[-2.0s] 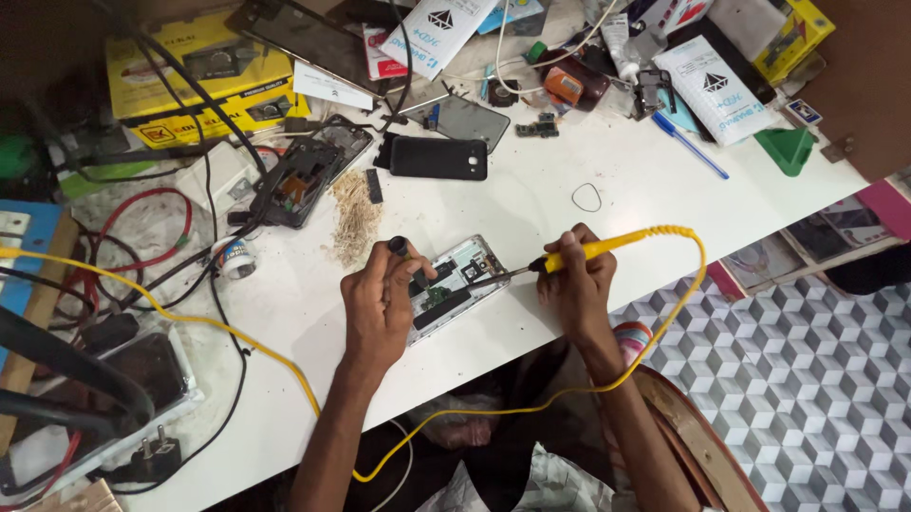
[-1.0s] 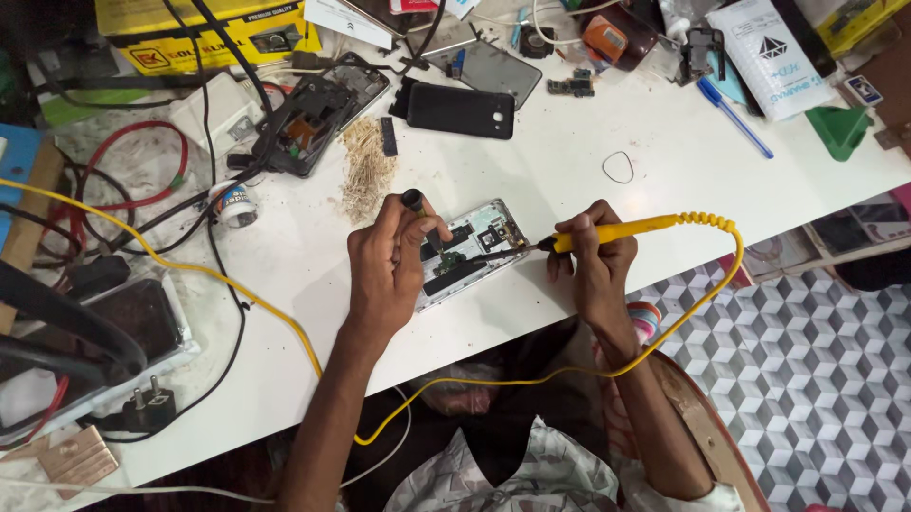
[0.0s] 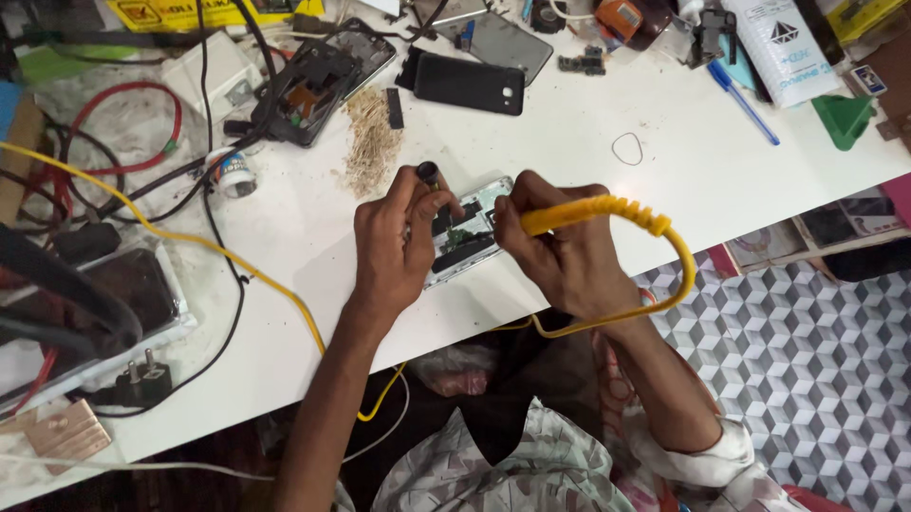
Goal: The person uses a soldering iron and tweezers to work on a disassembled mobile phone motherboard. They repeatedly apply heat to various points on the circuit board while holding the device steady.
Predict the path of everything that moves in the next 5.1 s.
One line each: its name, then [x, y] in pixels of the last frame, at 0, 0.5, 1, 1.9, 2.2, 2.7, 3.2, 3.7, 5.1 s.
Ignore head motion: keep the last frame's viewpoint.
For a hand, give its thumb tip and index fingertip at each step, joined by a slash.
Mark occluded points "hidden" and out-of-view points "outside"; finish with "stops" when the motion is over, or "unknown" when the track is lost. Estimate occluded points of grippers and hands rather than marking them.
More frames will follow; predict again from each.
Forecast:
yellow soldering iron: [552, 218] [605, 219] [614, 214] [604, 233] stops
right hand: [498, 203]/[520, 229] [591, 185]/[582, 209] [631, 185]/[606, 210] [614, 202]/[584, 223] stops

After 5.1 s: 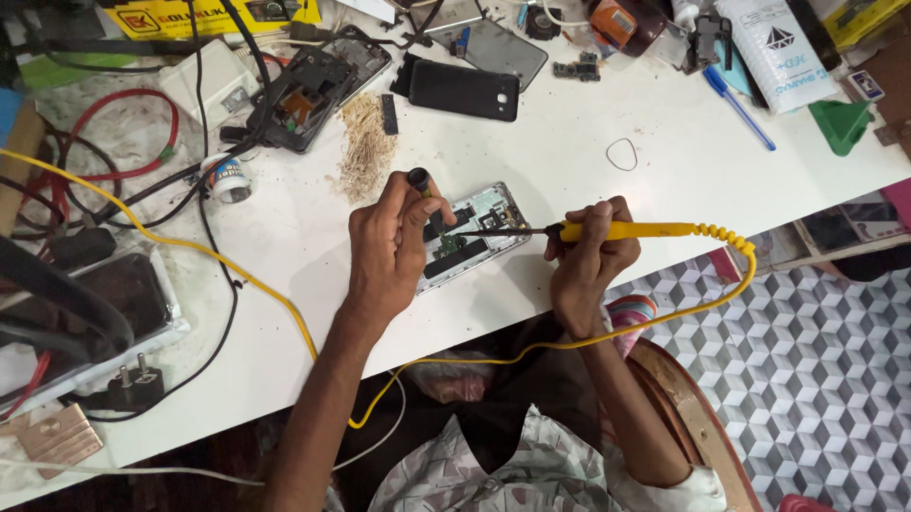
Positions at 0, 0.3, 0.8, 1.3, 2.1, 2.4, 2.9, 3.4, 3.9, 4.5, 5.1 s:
yellow soldering iron: [595, 230] [593, 227] [594, 227] [593, 226] [594, 227] [595, 229] [588, 227] [566, 196] [567, 166] [629, 191] [622, 209]
left hand: [434, 188]/[430, 205] [433, 186]/[430, 203] [431, 188]/[431, 200] [432, 188]/[432, 202] [432, 186]/[431, 200] [432, 186]/[431, 200] [433, 187]/[433, 201] [437, 189]/[436, 201] [430, 183]/[444, 191] [425, 186]/[429, 198] [420, 185]/[425, 198]
right hand: [609, 203]/[578, 225] [605, 201]/[575, 222] [607, 200]/[577, 221] [602, 197]/[573, 220] [605, 198]/[574, 220] [604, 201]/[574, 224] [597, 192]/[563, 219] [546, 161]/[540, 201] [518, 155]/[523, 176] [608, 176]/[600, 167] [598, 188]/[609, 176]

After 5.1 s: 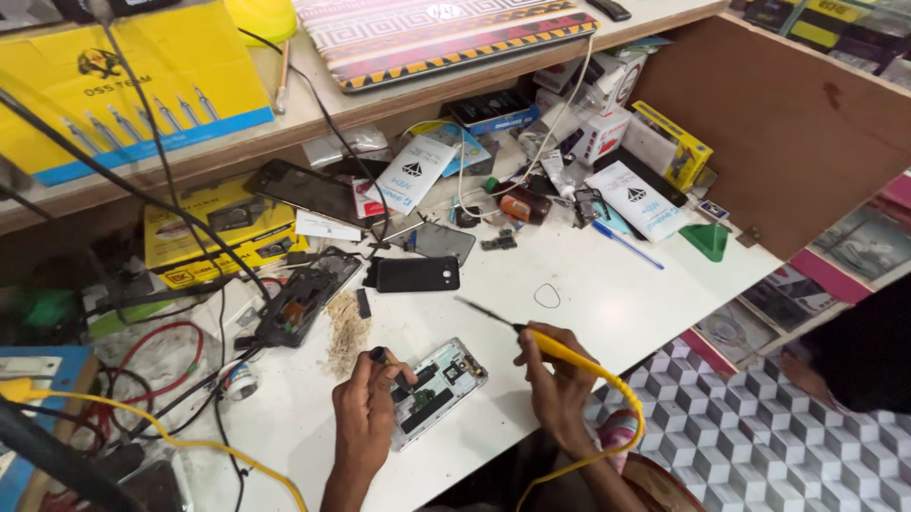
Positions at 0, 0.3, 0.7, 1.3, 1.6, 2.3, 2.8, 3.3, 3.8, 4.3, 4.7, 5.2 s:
yellow soldering iron: [551, 346] [561, 340] [550, 341] [753, 315] outside outside outside [821, 321] [821, 447] [645, 355] [575, 331] [561, 322]
small black-capped screwdriver: [383, 361] [384, 362] [386, 359] [380, 360] [382, 360] [381, 357] [379, 362] [378, 358] [379, 371] [383, 365] [392, 379] [390, 377]
right hand: [527, 334]/[534, 323] [542, 325]/[549, 315] [536, 330]/[547, 317] [765, 299]/[744, 269] outside/[859, 310] [897, 407]/[885, 336] outside outside [777, 428]/[771, 394] [659, 398]/[667, 361] [606, 333]/[586, 316] [584, 307]/[568, 313]

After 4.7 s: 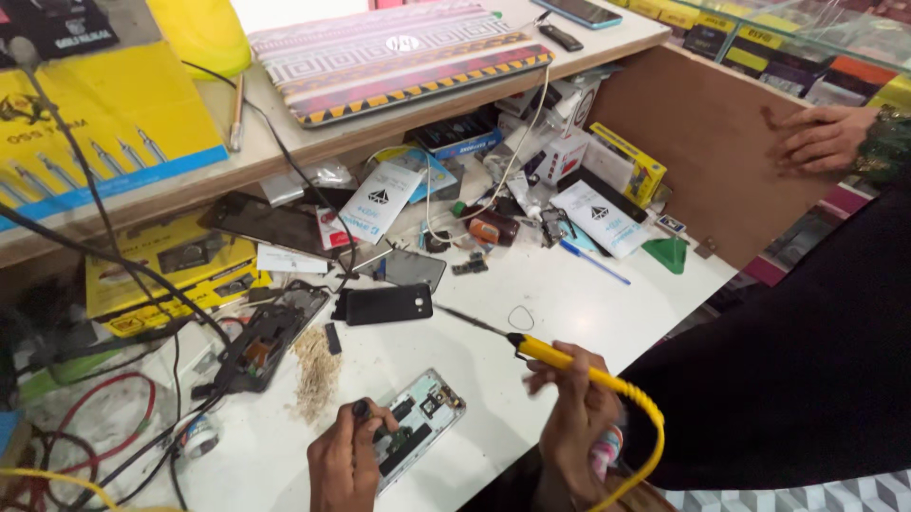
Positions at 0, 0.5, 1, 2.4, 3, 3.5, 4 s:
yellow soldering iron: [549, 356] [535, 345] [510, 370] [501, 378] [453, 366] [475, 397] [527, 364]
small black-capped screwdriver: [366, 415] [364, 414] [364, 405] [362, 396] [364, 400] [356, 396] [358, 389]
right hand: [580, 357]/[559, 340] [557, 330]/[542, 336] [529, 340]/[512, 357] [508, 351]/[498, 374] [431, 355]/[439, 376] [476, 392]/[457, 372] [542, 367]/[522, 362]

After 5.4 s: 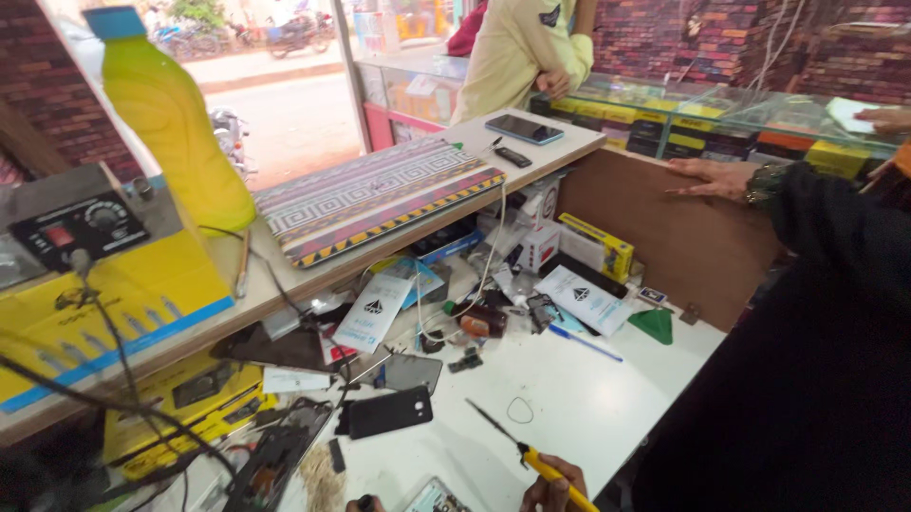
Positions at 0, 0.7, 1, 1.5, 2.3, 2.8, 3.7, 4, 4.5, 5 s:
yellow soldering iron: [544, 468] [748, 353] [667, 510] [577, 449] [528, 459] [627, 412] [837, 203] [778, 262] [612, 168] [624, 182]
small black-capped screwdriver: [366, 503] [364, 473] [346, 511] [369, 500] outside outside [361, 502] [361, 509] [365, 505] [376, 504]
left hand: [389, 478]/[393, 478] [374, 483]/[377, 482] [363, 499]/[368, 495] [372, 509]/[379, 506] outside [369, 511]/[371, 503] [366, 506]/[371, 506] [375, 508]/[377, 501] [370, 507]/[374, 509] [378, 511]/[385, 508]
right hand: [566, 464]/[546, 447] [726, 395]/[746, 369] [723, 481]/[731, 434] [557, 449]/[558, 425] [514, 457]/[512, 441] [662, 457]/[632, 392] [819, 292]/[885, 213] [777, 329]/[821, 249] [598, 176]/[606, 133] [601, 167]/[627, 141]

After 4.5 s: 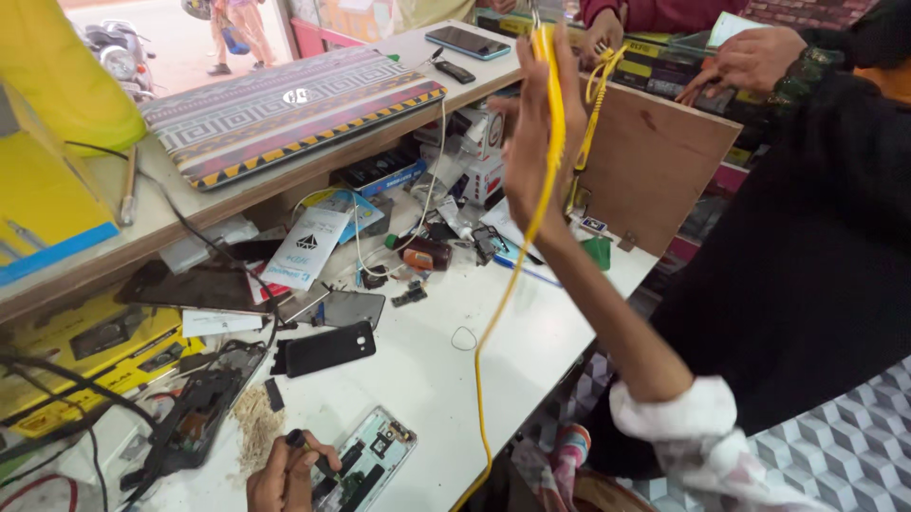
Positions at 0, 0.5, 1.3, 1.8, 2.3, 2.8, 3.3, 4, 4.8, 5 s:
yellow soldering iron: [548, 64] [562, 85] [623, 112] [580, 140] [481, 211] [478, 391] [480, 397] [459, 404] [518, 325] [486, 361]
right hand: [533, 71]/[543, 23] [536, 64]/[567, 37] [605, 93]/[636, 65] [552, 121]/[574, 95] [514, 208]/[478, 195] [464, 396]/[465, 374] [497, 370]/[474, 392] [470, 377]/[452, 404] [541, 324]/[521, 340] [508, 349]/[489, 368]

